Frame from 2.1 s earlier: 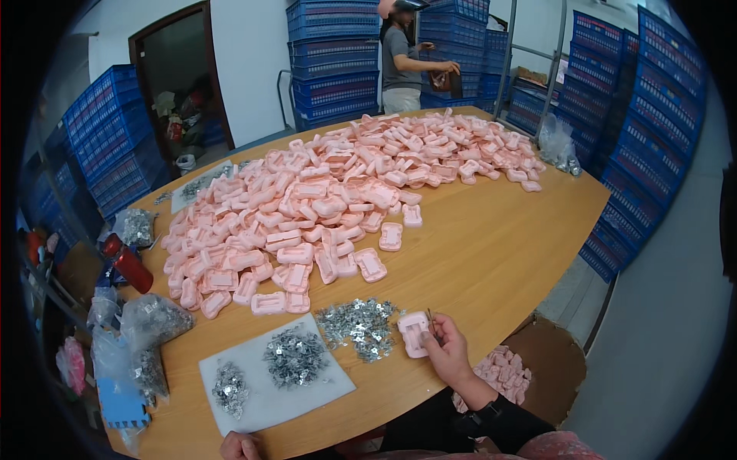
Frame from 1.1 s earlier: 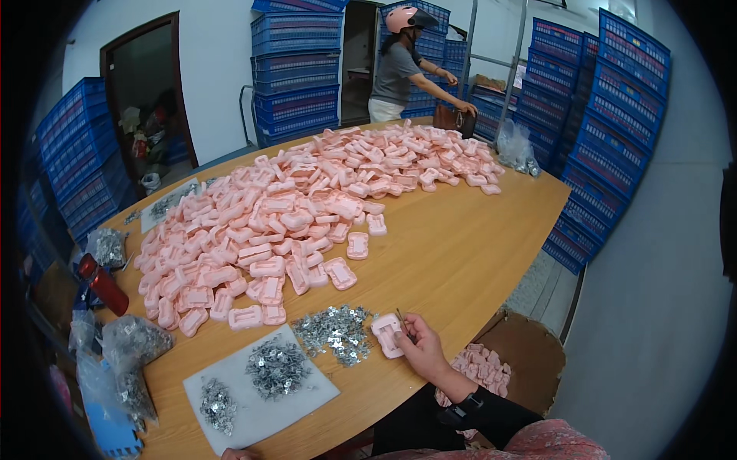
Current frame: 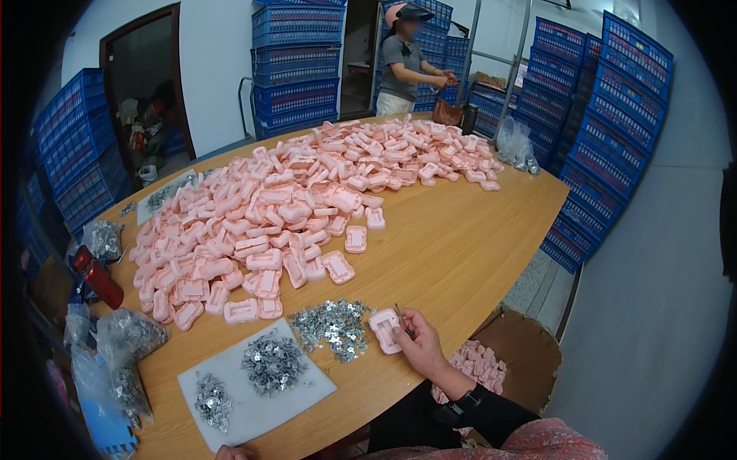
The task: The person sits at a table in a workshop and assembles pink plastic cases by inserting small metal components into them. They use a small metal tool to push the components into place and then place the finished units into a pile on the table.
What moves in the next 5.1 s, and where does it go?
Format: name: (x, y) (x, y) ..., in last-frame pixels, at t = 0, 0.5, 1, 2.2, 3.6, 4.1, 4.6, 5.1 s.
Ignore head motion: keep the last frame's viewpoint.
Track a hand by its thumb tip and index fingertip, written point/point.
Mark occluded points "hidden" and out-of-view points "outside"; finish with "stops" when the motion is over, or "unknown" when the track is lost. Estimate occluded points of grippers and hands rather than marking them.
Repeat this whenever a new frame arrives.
pink plastic case: (386, 330) (392, 329) (396, 320) (399, 325) (480, 354) hidden hidden hidden
pink plastic case: (294, 269) (294, 269) (294, 269) (294, 269) (294, 269) (294, 269) (294, 269) (315, 256)
small metal screwdriver: (402, 320) (407, 317) (412, 305) (419, 315) (481, 343) (396, 303) (321, 261) (338, 242)
left hand: (240, 453)/(249, 455) (239, 450)/(249, 454) (232, 455)/outside (227, 455)/outside (217, 451)/(233, 456) (238, 453)/(246, 458) (242, 458)/outside outside
right hand: (394, 330)/(397, 316) (398, 327)/(401, 315) (406, 318)/(404, 305) (411, 330)/(408, 313) (483, 350)/(465, 350) (493, 333)/(492, 332) (313, 272)/(324, 259) (329, 254)/(335, 243)

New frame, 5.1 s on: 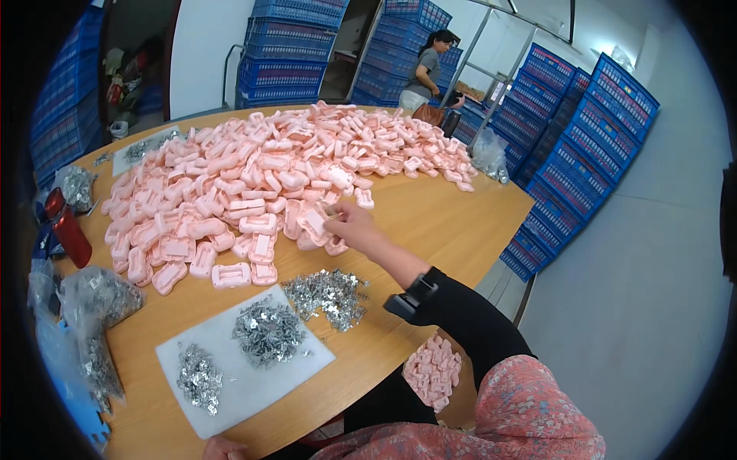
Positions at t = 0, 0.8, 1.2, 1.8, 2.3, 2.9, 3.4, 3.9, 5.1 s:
pink plastic case: (313, 224) (456, 234) (441, 264) (427, 225) (325, 342) (256, 399) (261, 414) stops
small metal screwdriver: (334, 214) (470, 235) (456, 262) (440, 221) (339, 342) (325, 391) (353, 358) (324, 335) (324, 335)
left hand: (230, 448)/(242, 447) (231, 446)/(241, 444) (234, 443)/(241, 442) (234, 444)/(242, 442) (226, 425)/(241, 418) (222, 384)/(231, 356) (220, 394)/(259, 373) (221, 395)/(261, 376) (229, 395)/(268, 376)
right hand: (325, 225)/(329, 215) (464, 234)/(465, 232) (448, 265)/(450, 263) (434, 230)/(435, 220) (342, 351)/(328, 326) (320, 398)/(314, 383) (347, 362)/(348, 354) (321, 342)/(315, 332) (319, 348)/(321, 341)

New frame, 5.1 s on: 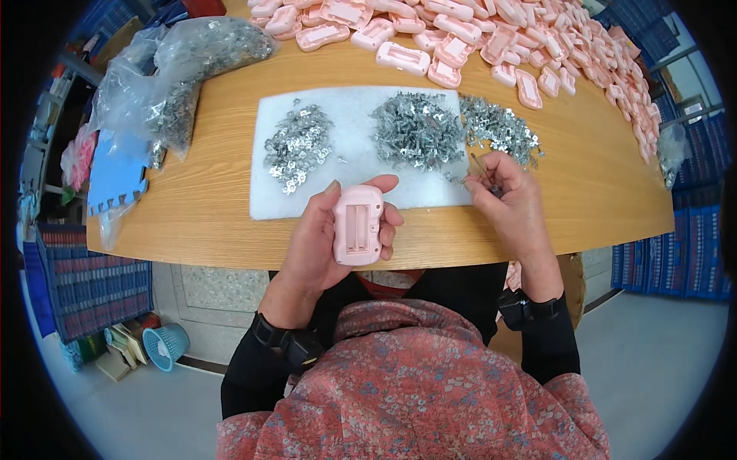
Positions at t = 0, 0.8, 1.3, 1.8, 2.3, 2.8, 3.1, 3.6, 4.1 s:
pink plastic case: (358, 225) (352, 225) (356, 226) (363, 212) (375, 205) (373, 197) (393, 168) (406, 184) (405, 216)
small metal screwdriver: (485, 174) (447, 183) (414, 186) (422, 191) (439, 184) (457, 185) (440, 189) (455, 189) (460, 190)
small metal battery contact: hidden (433, 186) (391, 207) (400, 213) (410, 204) (426, 205) (411, 218) (428, 212) (432, 215)
left hand: (330, 177)/(393, 180) (320, 181)/(386, 179) (324, 183)/(386, 179) (390, 208)/(390, 171) (402, 196)/(398, 163) (353, 155)/(397, 143) (354, 140)/(392, 114) (395, 188)/(411, 151) (404, 197)/(423, 178)
right hand: (469, 184)/(476, 179) (439, 188)/(443, 175) (398, 204)/(408, 192) (411, 212)/(417, 199) (417, 205)/(419, 187) (432, 204)/(436, 186) (419, 222)/(419, 200) (433, 216)/(430, 190) (440, 217)/(436, 191)

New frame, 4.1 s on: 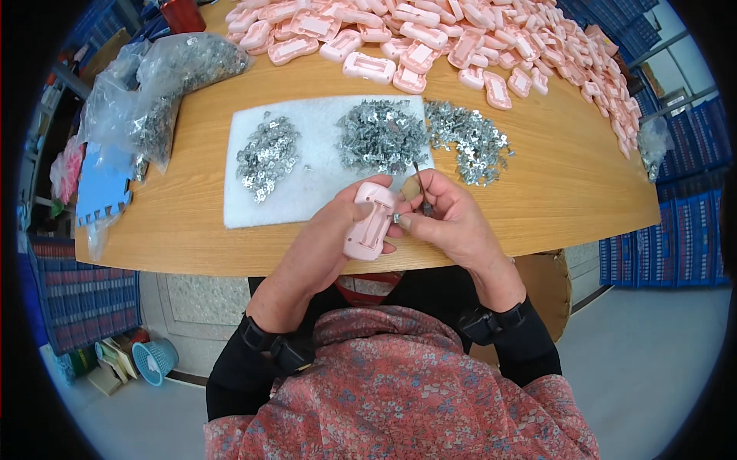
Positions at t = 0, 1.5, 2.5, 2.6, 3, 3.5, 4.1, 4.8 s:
pink plastic case: (370, 221) (379, 236) (378, 237) (378, 237) (379, 239) stops
small metal screwdriver: (423, 192) (416, 190) (412, 202) (410, 203) (417, 201) (393, 207) (407, 201) (409, 201)
left hand: (366, 201)/(386, 183) (370, 203)/(399, 205) (375, 204)/(396, 197) (375, 204)/(395, 198) (374, 205)/(395, 198) (376, 206)/(398, 200) stops

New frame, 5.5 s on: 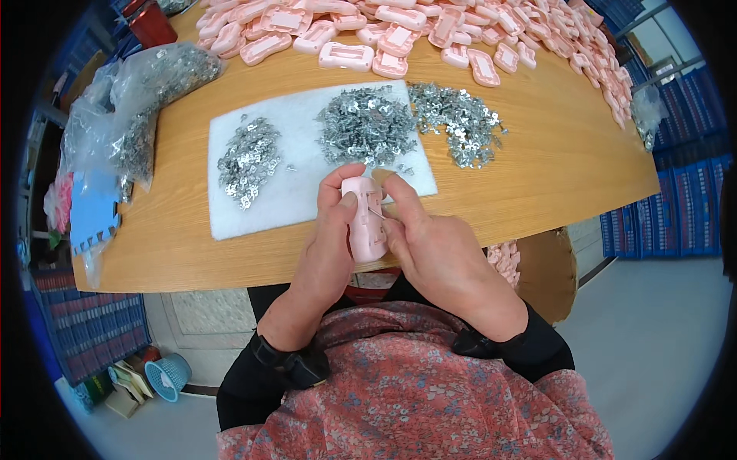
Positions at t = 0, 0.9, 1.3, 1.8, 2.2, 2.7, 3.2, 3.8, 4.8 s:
pink plastic case: (365, 219) (366, 217) (363, 216) (342, 193) (324, 209) (357, 199) (360, 194) (367, 225) (368, 238)
small metal screwdriver: (381, 217) (379, 207) (387, 207) (440, 181) (395, 173) (433, 161) (420, 181) (409, 181) (400, 189)
small metal battery contact: hidden hidden hidden hidden hidden (388, 183) (388, 204) (374, 197) (376, 215)
left hand: (347, 194)/(359, 168) (356, 195)/(360, 167) (344, 184)/(362, 165) (332, 162)/(348, 142) (335, 187)/(336, 161) (380, 188)/(371, 154) (381, 209)/(381, 165) (346, 180)/(394, 187) (357, 197)/(379, 187)
right hand: (391, 228)/(388, 185) (388, 223)/(382, 177) (394, 214)/(383, 178) (430, 188)/(429, 179) (399, 181)/(398, 168) (396, 183)/(397, 164) (396, 199)/(396, 181) (383, 199)/(392, 181) (389, 219)/(390, 202)

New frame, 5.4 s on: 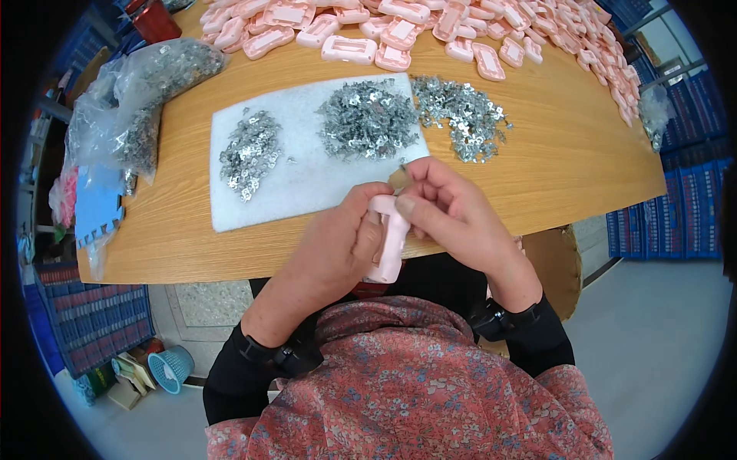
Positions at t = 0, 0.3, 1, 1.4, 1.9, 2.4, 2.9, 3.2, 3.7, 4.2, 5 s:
pink plastic case: (386, 238) (344, 229) (340, 229) (343, 240) (290, 248) (268, 239) (304, 228) (318, 228) (329, 231) (343, 240) (322, 236)
small metal screwdriver: (412, 184) (412, 191) (420, 194) (406, 190) (383, 171) (289, 152) (343, 181) (329, 216) (367, 187) (381, 191) (400, 193)
small metal battery contact: hidden hidden hidden hidden hidden (257, 225) (299, 208) hidden hidden hidden hidden
small metal battery contact: hidden hidden hidden hidden hidden hidden (303, 194) (314, 207) hidden hidden hidden
left hand: (382, 214)/(384, 192) (350, 196)/(388, 201) (342, 203)/(380, 201) (340, 206)/(377, 218) (273, 223)/(306, 203) (234, 214)/(268, 189) (273, 196)/(310, 174) (288, 195)/(319, 179) (305, 197)/(326, 177) (336, 216)/(346, 199) (316, 209)/(350, 202)
right hand: (399, 201)/(394, 195) (385, 208)/(384, 183) (384, 208)/(391, 191) (377, 217)/(388, 210) (363, 179)/(363, 167) (297, 160)/(295, 149) (311, 202)/(316, 192) (333, 207)/(326, 198) (339, 199)/(340, 189) (349, 205)/(347, 192) (365, 221)/(367, 181)

